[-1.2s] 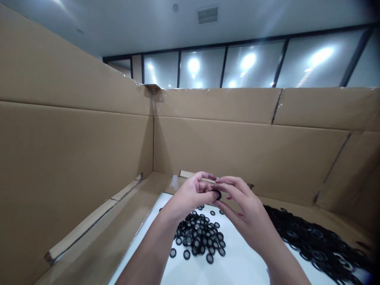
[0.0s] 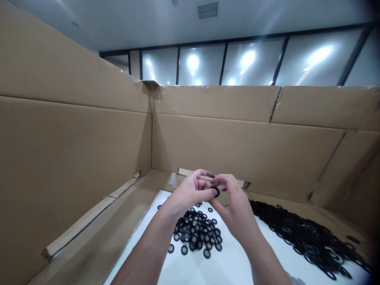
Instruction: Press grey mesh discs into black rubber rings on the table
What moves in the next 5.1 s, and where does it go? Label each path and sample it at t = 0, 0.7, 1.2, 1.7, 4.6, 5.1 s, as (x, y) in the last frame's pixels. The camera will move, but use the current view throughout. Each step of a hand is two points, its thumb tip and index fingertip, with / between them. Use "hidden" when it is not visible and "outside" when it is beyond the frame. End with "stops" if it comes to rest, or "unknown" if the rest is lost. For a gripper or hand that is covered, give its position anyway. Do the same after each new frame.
left hand: (221, 191)/(215, 178) (204, 191)/(206, 192) (208, 197)/(208, 199) (216, 204)/(219, 205) (214, 185)/(214, 184) (216, 182)/(217, 179)
right hand: (211, 193)/(213, 184) (273, 198)/(277, 199) (277, 219)/(273, 218) (260, 202)/(257, 203) (264, 217)/(259, 207) (226, 183)/(224, 185)

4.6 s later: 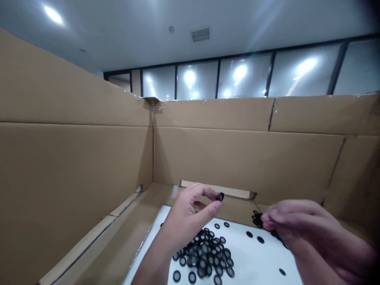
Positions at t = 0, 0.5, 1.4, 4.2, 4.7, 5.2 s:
black rubber ring: (220, 196) (222, 198) (224, 204) (234, 213) (234, 224) (246, 221)
grey mesh disc: hidden (224, 199) (224, 204) (234, 214) (240, 217) (246, 221)
left hand: (221, 203)/(220, 201) (222, 200)/(223, 197) (227, 208)/(228, 212) (246, 213)/(239, 221) (238, 230)/(233, 231) (253, 223)/(242, 224)
right hand: (277, 239)/(270, 227) (233, 201)/(231, 203) (227, 201)/(226, 200) unknown

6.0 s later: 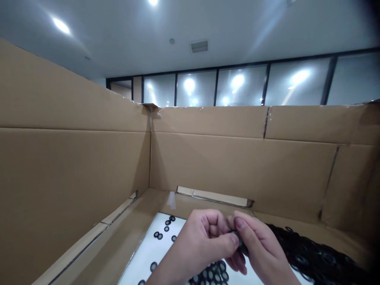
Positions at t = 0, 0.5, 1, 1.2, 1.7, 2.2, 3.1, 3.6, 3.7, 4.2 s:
black rubber ring: (236, 238) (228, 232) (227, 227) (228, 231) (217, 241) (216, 228) (220, 237) (223, 229) (223, 230) (229, 249)
grey mesh disc: (231, 232) (228, 232) (227, 227) (228, 231) (217, 241) (216, 228) (220, 229) (223, 229) (223, 230) (229, 249)
left hand: (243, 235)/(224, 239) (235, 232)/(222, 235) (235, 226)/(227, 232) (235, 232)/(222, 234) (223, 250)/(210, 241) (221, 234)/(215, 231) (225, 238)/(218, 248) (233, 235)/(226, 237) (237, 242)/(227, 240) (237, 257)/(215, 247)
right hand: (234, 216)/(238, 245) (234, 215)/(236, 243) (234, 218)/(235, 249) (236, 218)/(235, 252) (224, 233)/(230, 257) (221, 226)/(225, 248) (225, 234)/(237, 263) (229, 226)/(237, 248) (230, 227)/(240, 253) (233, 237)/(244, 270)

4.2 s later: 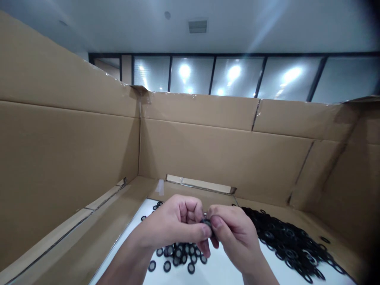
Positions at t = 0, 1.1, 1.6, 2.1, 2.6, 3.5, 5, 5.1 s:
black rubber ring: (207, 226) (204, 218) (200, 218) (199, 208) (199, 213) (207, 209) (203, 200) (203, 203)
grey mesh disc: (207, 226) hidden hidden hidden hidden (207, 209) (203, 201) (203, 203)
left hand: (213, 233)/(195, 226) (210, 219)/(195, 220) (207, 222)/(196, 220) (206, 210)/(198, 216) (203, 215)/(187, 218) (209, 208)/(201, 213) (202, 199)/(198, 205) (202, 199)/(196, 207)
right hand: (211, 216)/(218, 243) (208, 211)/(221, 235) (205, 213)/(214, 231) (204, 208)/(216, 227) (203, 209)/(216, 226) (210, 199)/(216, 223) (204, 209)/(201, 199) (203, 208)/(202, 200)

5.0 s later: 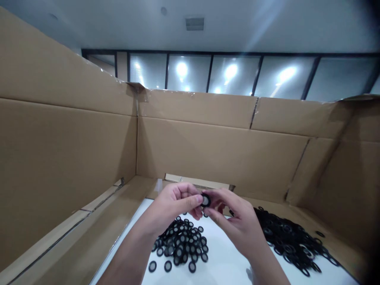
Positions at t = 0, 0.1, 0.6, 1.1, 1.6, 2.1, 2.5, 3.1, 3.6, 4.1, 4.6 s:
black rubber ring: (205, 199) (205, 202) (216, 201) (218, 200) (213, 205) (206, 203) (211, 202) (205, 199) (208, 198) (203, 197) (205, 205)
grey mesh disc: (205, 200) (205, 202) (216, 201) (218, 200) (213, 205) hidden hidden hidden hidden (203, 198) (205, 205)
left hand: (204, 198)/(200, 205) (205, 198)/(198, 207) (215, 197)/(205, 207) (219, 198)/(210, 211) (211, 202)/(203, 214) (206, 201)/(190, 214) (210, 203)/(198, 218) (205, 192)/(199, 209) (208, 194)/(194, 214) (209, 197)/(202, 199) (210, 205)/(203, 210)
right hand: (206, 208)/(203, 198) (206, 207)/(204, 199) (220, 199)/(219, 220) (223, 195)/(222, 218) (217, 202)/(221, 226) (210, 200)/(216, 221) (216, 199)/(220, 220) (208, 199)/(213, 220) (210, 198)/(213, 219) (211, 200)/(210, 210) (206, 210)/(209, 204)

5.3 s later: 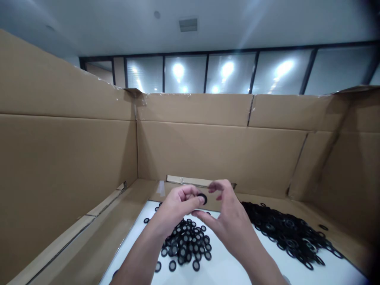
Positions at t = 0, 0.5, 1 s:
black rubber ring: (202, 199) (198, 233) (194, 272)
grey mesh disc: (202, 199) (198, 233) (194, 272)
left hand: (205, 197)/(200, 202) (193, 199)/(192, 203) (196, 204)/(195, 209)
right hand: (201, 206)/(209, 188) (243, 205)/(243, 204) (249, 215)/(247, 215)

